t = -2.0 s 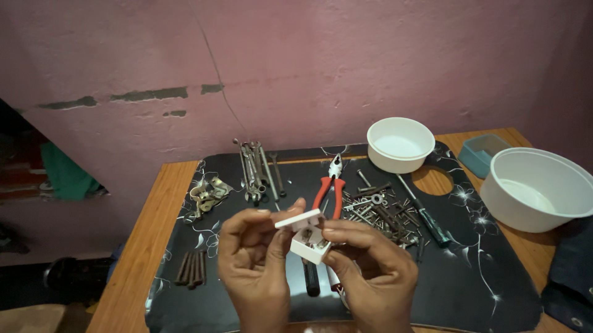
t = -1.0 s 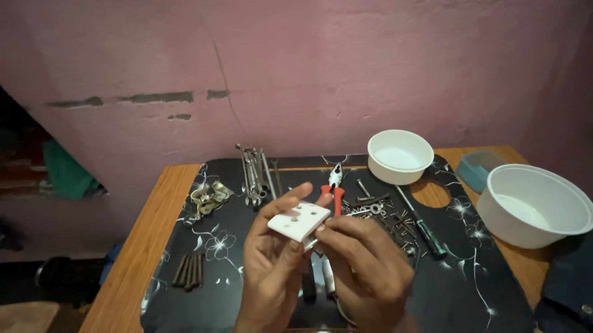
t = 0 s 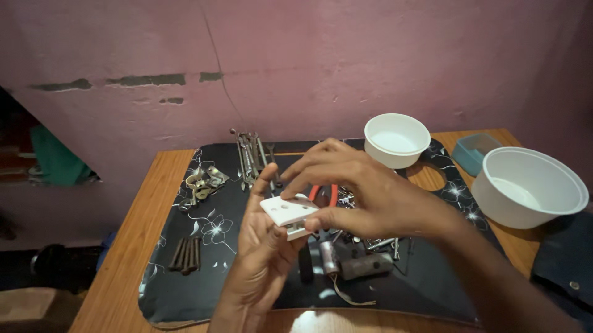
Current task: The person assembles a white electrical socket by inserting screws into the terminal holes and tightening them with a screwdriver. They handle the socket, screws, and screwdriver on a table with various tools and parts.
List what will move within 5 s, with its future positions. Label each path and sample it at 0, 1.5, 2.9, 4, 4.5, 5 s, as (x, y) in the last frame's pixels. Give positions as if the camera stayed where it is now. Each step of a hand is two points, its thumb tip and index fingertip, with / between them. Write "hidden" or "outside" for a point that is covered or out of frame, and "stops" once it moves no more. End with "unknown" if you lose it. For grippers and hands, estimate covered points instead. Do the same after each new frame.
white socket faceplate: (288, 209) (295, 223) (296, 222) (284, 231) (289, 222) (291, 210)
left hand: (282, 225)/(272, 167) (290, 225)/(280, 182) (278, 222)/(293, 198) (271, 235)/(279, 214) (282, 221)/(287, 213) (282, 226)/(286, 218)
right hand: (305, 229)/(288, 199) (311, 256)/(295, 214) (305, 237)/(282, 204) (299, 250)/(283, 207) (300, 239)/(303, 218) (309, 227)/(302, 201)

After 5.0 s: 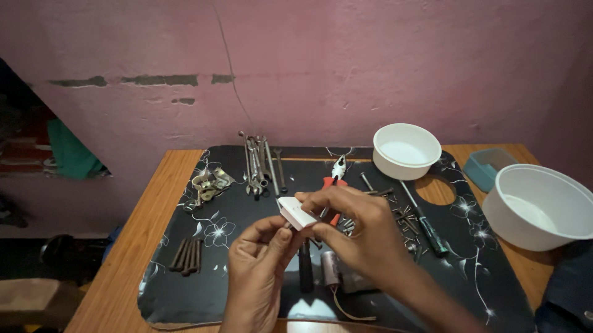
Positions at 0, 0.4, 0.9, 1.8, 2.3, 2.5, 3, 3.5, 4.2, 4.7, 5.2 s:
white socket faceplate: (296, 213) (296, 204) (304, 205) (299, 221) (289, 222) (286, 226) (279, 238) (262, 243) (200, 253) (233, 245) (219, 242)
white socket terminal housing: hidden (293, 212) (305, 211) (300, 223) (290, 229) (287, 233) (281, 242) (264, 246) (198, 255) (231, 247) (217, 243)
left hand: (286, 229)/(290, 220) (290, 226)/(282, 216) (302, 228)/(292, 205) (288, 227)/(292, 214) (289, 238)/(286, 219) (285, 245)/(282, 225) (283, 253)/(279, 238) (266, 252)/(265, 236) (193, 256)/(199, 239) (228, 245)/(234, 233) (211, 242)/(211, 228)
right hand: (312, 231)/(307, 205) (309, 226)/(308, 204) (316, 216)/(312, 200) (311, 225)/(303, 221) (305, 238)/(299, 215) (303, 243)/(297, 219) (293, 248)/(287, 229) (275, 250)/(271, 234) (356, 231)/(352, 222) (422, 229)/(423, 222) (359, 231)/(357, 226)

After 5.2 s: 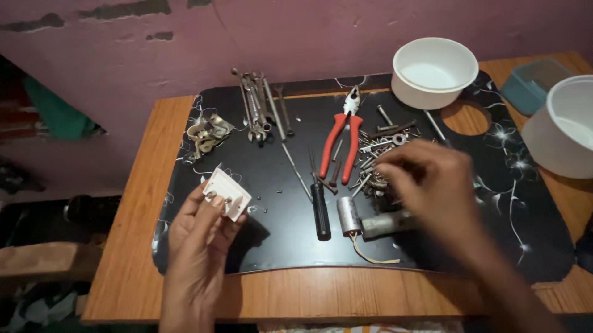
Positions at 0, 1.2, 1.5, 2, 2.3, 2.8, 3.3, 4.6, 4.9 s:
white socket faceplate: (226, 194) (183, 217) (191, 218) (227, 204) (258, 195) (274, 197) (280, 198) stops
white socket terminal housing: (224, 196) hidden hidden (218, 206) (255, 197) (274, 199) (281, 201) stops
tiny terminal screw: (265, 210) hidden hidden (274, 188) (293, 179) (295, 193) (291, 200) (296, 200) hidden
left hand: (216, 196)/(216, 180) (182, 215)/(180, 190) (186, 214)/(181, 192) (214, 204)/(215, 186) (256, 199)/(248, 186) (285, 209)/(269, 186) (293, 214)/(278, 188) (292, 216)/(282, 190) (292, 216)/(269, 190)
right hand: (382, 172)/(380, 165) (265, 215)/(264, 212) (266, 211)/(264, 208) (274, 192)/(273, 186) (297, 184)/(290, 174) (302, 195)/(299, 187) (297, 210)/(297, 202) (295, 211)/(300, 204) (320, 193)/(315, 190)

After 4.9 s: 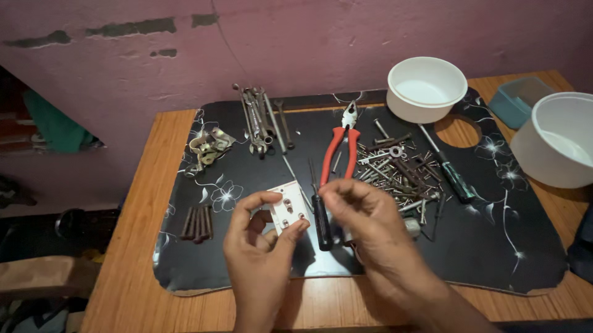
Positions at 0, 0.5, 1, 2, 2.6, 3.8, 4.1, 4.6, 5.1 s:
white socket faceplate: (288, 207) (289, 206) (291, 208) (275, 211) (276, 204) (262, 192) (260, 193) (255, 197) (264, 197)
white socket terminal housing: (290, 210) (290, 209) (292, 211) (274, 213) (275, 206) (262, 194) (260, 195) (256, 197) (264, 198)
left hand: (300, 224)/(277, 199) (297, 224)/(277, 196) (303, 224)/(281, 198) (284, 221)/(264, 198) (285, 215)/(268, 190) (270, 204)/(250, 183) (271, 203)/(252, 183) (271, 203)/(256, 182) (277, 207)/(261, 188)
right hand: (327, 201)/(322, 198) (312, 235)/(302, 214) (323, 227)/(317, 202) (371, 204)/(366, 198) (385, 205)/(375, 191) (336, 178)/(332, 168) (308, 158)/(306, 155) (232, 145)/(212, 125) (280, 190)/(272, 181)

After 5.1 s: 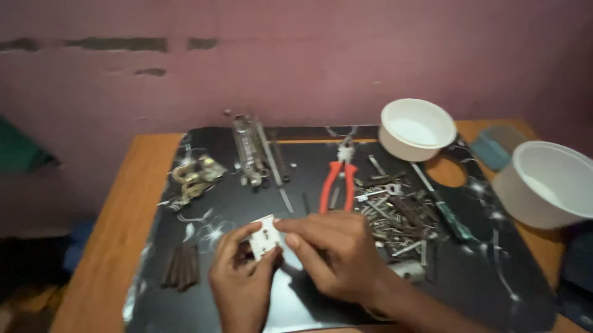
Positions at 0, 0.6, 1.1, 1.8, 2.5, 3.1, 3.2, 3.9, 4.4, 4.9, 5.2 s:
white socket faceplate: (265, 237) (263, 237) (266, 229) (266, 226) (268, 225) (275, 253) (281, 260) (286, 259) stops
white socket terminal housing: (265, 239) (264, 239) (267, 229) (267, 226) (268, 226) (276, 254) (282, 262) (287, 261) stops
black tool pouch: (577, 277) (577, 277) (577, 277) (577, 277) (577, 277) (577, 277) (577, 277) outside outside (450, 233) (340, 224)
left hand: (277, 249)/(261, 227) (281, 247)/(266, 225) (281, 242)/(269, 220) (271, 245)/(256, 224) (274, 243)/(261, 220) (288, 272)/(277, 247) (293, 280)/(284, 254) (314, 290)/(290, 245) (327, 287)/(323, 251) (405, 235)/(461, 219) (313, 188)/(325, 183)
right hand: (294, 238)/(284, 225) (458, 204)/(457, 198) (430, 208)/(441, 191) (401, 166)/(406, 154) (392, 162)/(395, 138) (348, 242)/(341, 214) (371, 230)/(366, 200) outside outside (526, 290)/(543, 280) (432, 263)/(431, 244)

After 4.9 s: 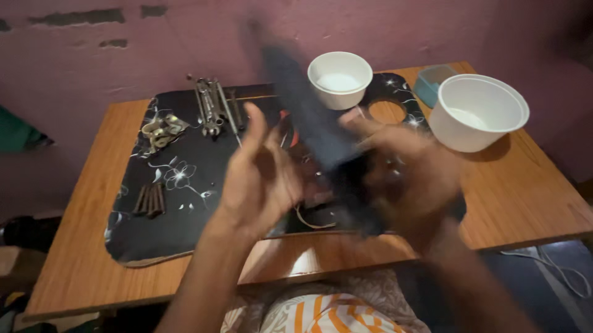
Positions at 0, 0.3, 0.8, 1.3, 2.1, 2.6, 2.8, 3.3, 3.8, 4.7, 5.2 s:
black tool pouch: (313, 125) (229, 129) (346, 9) (267, 84) (413, 96) (398, 115) stops
thin ring spanner: (197, 104) (197, 104) (197, 104) (197, 104) (196, 92) (199, 99) (198, 101) (203, 104) (199, 109) (200, 104) (170, 94)
bunch of steel spanners: (209, 107) (209, 107) (209, 107) (209, 107) (206, 92) (209, 101) (209, 103) (213, 113) (208, 118) (210, 117) (208, 111)
left hand: (247, 113)/(311, 108) (197, 100)/(226, 105) (342, 81)/outside (276, 74)/(257, 66) (212, 99)/(197, 101) (218, 109)/(196, 101) (213, 113)/(197, 104) (193, 115)/(190, 105) (187, 120)/(184, 109) (184, 115)/(179, 111) (163, 106)/(157, 106)
right hand: (372, 159)/(374, 145) (304, 151)/(297, 134) (304, 116)/(278, 125) (308, 113)/(312, 106) (419, 113)/(439, 103) (329, 95)/(338, 74) (253, 103)/(253, 88) (231, 109)/(228, 89) (211, 106)/(201, 101) (217, 105)/(214, 97) (208, 112)/(198, 100)

